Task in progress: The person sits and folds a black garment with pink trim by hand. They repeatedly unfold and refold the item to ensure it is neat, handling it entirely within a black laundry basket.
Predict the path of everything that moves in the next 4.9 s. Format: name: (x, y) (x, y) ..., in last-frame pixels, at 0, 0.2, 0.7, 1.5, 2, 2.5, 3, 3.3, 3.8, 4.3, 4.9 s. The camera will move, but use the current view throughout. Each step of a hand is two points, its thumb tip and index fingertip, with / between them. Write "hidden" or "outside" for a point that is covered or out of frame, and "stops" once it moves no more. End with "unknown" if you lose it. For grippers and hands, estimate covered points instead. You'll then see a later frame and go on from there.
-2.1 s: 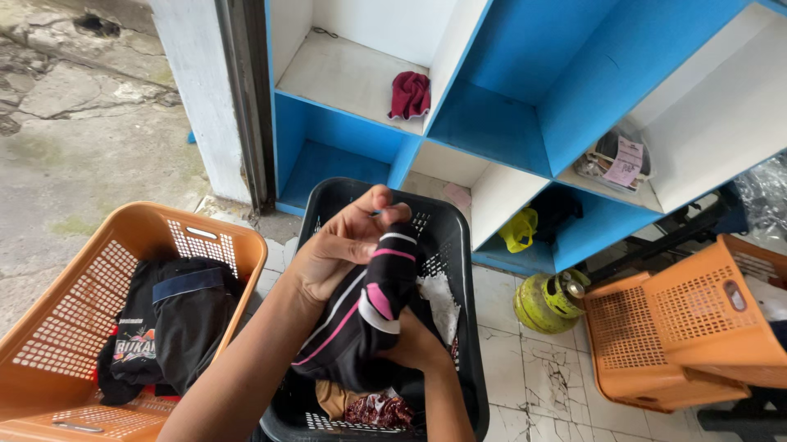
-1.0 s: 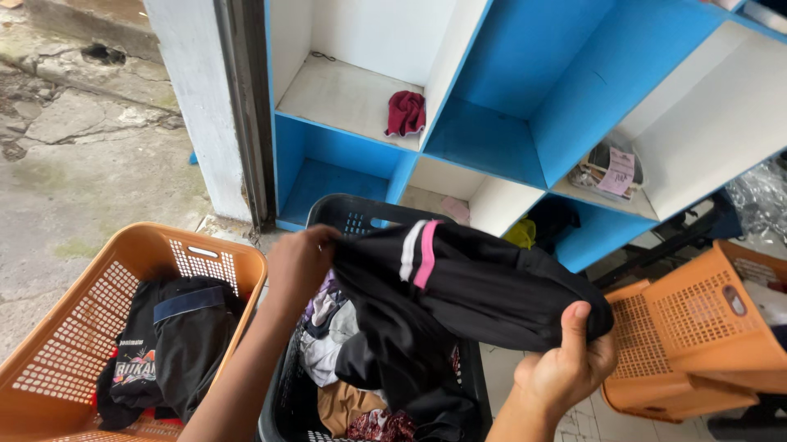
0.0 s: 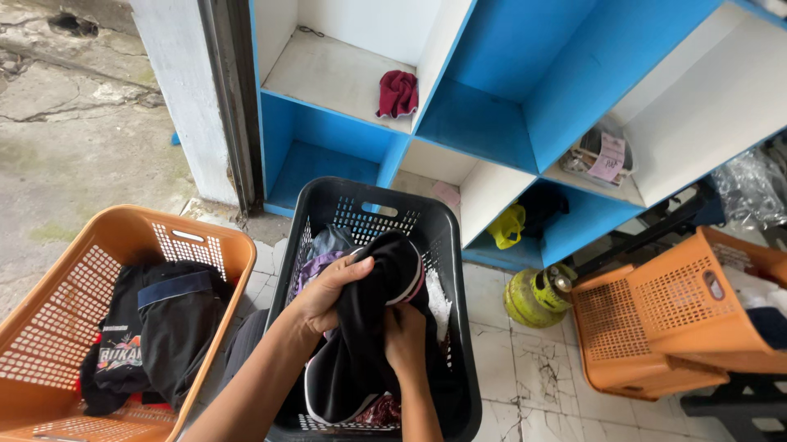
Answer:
black garment with pink and white trim: (366, 329) (364, 322) (356, 313) (407, 316) (375, 334) (373, 328) (403, 303) (398, 304) (382, 311) (366, 297) (366, 310)
left hand: (368, 259)/(388, 254) (358, 266)/(381, 255) (335, 245)/(342, 209) (405, 318)/(390, 298) (356, 265)/(375, 267) (349, 271)/(369, 266) (344, 239)/(351, 224) (376, 270)/(390, 228) (374, 282)/(386, 290) (358, 283)/(372, 284) (368, 293)/(384, 295)
right hand: (386, 302)/(380, 303) (379, 303)/(388, 283) (437, 273)/(429, 271) (537, 261)/(519, 255) (388, 312)/(388, 302) (381, 314)/(386, 315) (578, 293)/(558, 295) (502, 288)/(498, 288) (441, 301)/(436, 313) (394, 317)/(398, 301) (389, 326)/(395, 304)

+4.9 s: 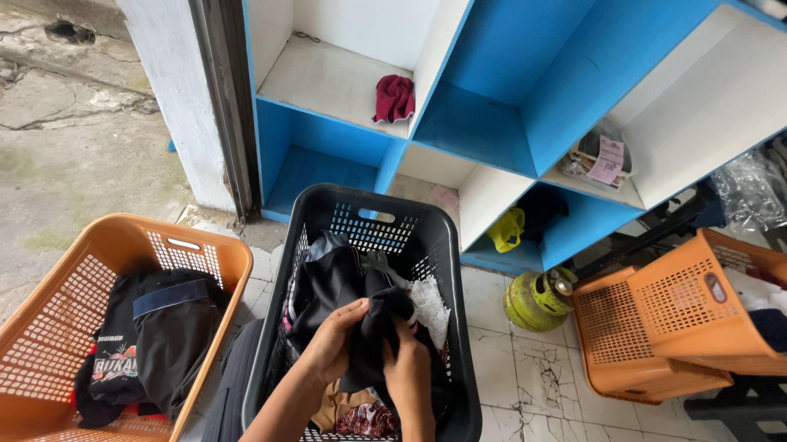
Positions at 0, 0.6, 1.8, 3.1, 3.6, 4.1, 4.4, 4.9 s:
black garment with pink and white trim: (363, 319) (366, 319) (364, 299) (351, 309) (367, 314) (413, 328) (408, 325) (377, 311)
left hand: (365, 302)/(381, 304) (375, 314)/(388, 327) (355, 331)/(373, 338) (340, 318)/(355, 309) (367, 393)/(380, 334) (353, 269)/(365, 244) (370, 319)/(380, 264) (405, 321)/(404, 337)
right hand: (386, 335)/(392, 313) (415, 326)/(405, 333) (380, 353)/(399, 340) (410, 325)/(423, 318) (414, 351)/(415, 363) (482, 370)/(486, 370) (481, 359)/(498, 352) (408, 364)/(429, 369)

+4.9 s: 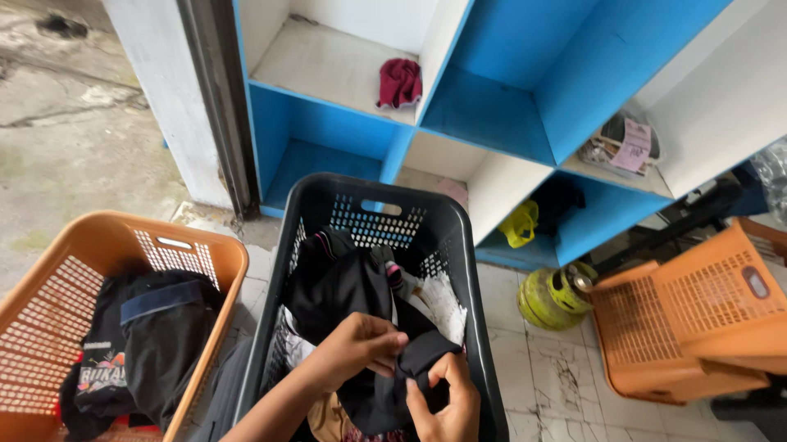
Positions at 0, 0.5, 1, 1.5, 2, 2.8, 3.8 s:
black garment with pink and white trim: (375, 319) (373, 320) (363, 313) (364, 311) (367, 324) (357, 310) (366, 330)
left hand: (407, 331)/(407, 349) (369, 301)/(385, 311) (373, 315)/(375, 330) (411, 374)/(397, 339) (373, 340)/(389, 337) (335, 320)/(352, 311) (377, 414)/(392, 357)
right hand: (412, 381)/(436, 387) (437, 369)/(442, 387) (406, 357)/(417, 357) (437, 353)/(435, 349) (442, 328)/(444, 344) (373, 376)/(390, 374) (440, 368)/(447, 352)

